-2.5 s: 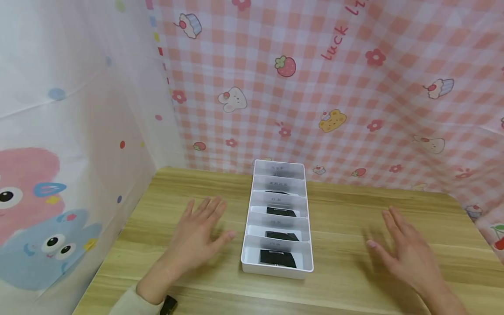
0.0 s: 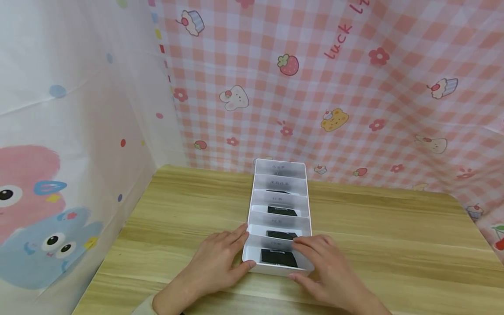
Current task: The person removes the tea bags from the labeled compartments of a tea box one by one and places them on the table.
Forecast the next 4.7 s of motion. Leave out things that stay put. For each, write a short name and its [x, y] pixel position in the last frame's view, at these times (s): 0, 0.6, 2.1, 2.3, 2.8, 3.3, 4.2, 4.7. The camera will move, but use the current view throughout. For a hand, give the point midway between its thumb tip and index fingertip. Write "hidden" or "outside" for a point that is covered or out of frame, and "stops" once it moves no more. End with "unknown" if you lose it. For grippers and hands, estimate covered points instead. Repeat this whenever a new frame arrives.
black and white tea bag: [278, 257] [278, 257] [277, 258] [278, 261] [279, 263] [285, 255] [303, 226] [322, 210]
right hand: [286, 255] [278, 258] [279, 263] [280, 264] [282, 261] [288, 245] [311, 213] [329, 195]

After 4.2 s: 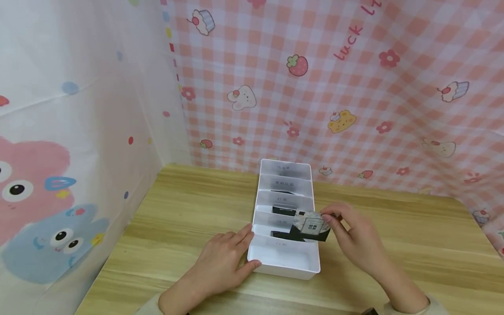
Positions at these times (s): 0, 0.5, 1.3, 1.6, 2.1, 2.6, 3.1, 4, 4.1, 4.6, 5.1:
black and white tea bag: [310, 227] [329, 211] [346, 204] [345, 209] [342, 214] stops
right hand: [318, 214] [336, 196] [351, 188] [347, 193] [342, 197] [340, 199] [343, 198] [355, 191] [356, 191] [358, 194] [347, 205]

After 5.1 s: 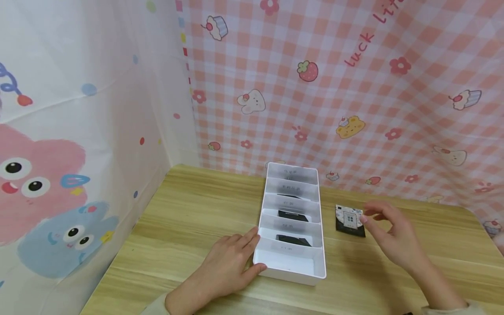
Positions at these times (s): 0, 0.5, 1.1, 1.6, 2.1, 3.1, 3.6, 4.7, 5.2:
black and green tea bag: [293, 240] [293, 240] [293, 240] [293, 240] [293, 240] [293, 242] [297, 244] [311, 226] [330, 218]
right hand: [354, 210] [333, 225] [302, 235] [290, 241] [286, 240] [286, 243] [288, 244] [309, 218] [329, 209]

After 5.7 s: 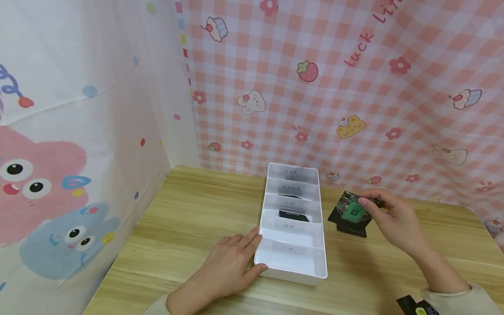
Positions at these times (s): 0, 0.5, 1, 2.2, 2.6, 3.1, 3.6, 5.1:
black and green tea bag: [353, 211] [374, 208] [388, 207] [390, 225] [388, 228] stops
right hand: [353, 198] [373, 194] [386, 192] [382, 208] [378, 210] [385, 205] [394, 200] [355, 200]

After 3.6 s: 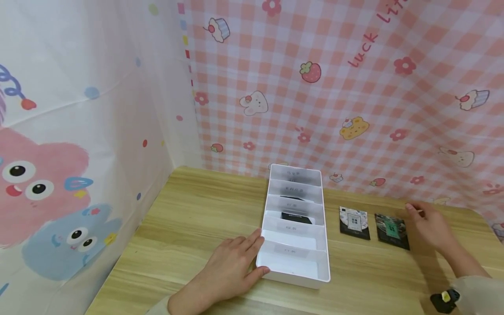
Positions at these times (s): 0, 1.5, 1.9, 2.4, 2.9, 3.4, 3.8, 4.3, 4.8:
right hand: [398, 202] [359, 202] [338, 207] [316, 212] [298, 216] [290, 221] [293, 222] stops

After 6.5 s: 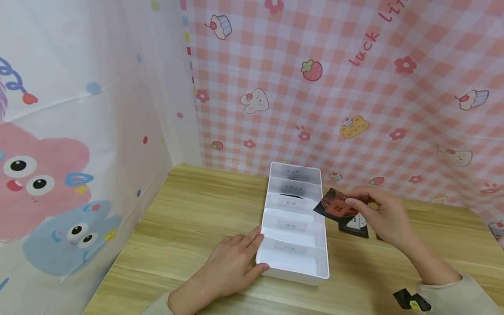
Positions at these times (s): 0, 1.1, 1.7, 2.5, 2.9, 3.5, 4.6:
black and red tea bag: [337, 207] [412, 208] [433, 221] [429, 235] stops
right hand: [343, 200] [420, 197] [436, 208] [425, 216] [423, 218] [426, 210] [397, 197]

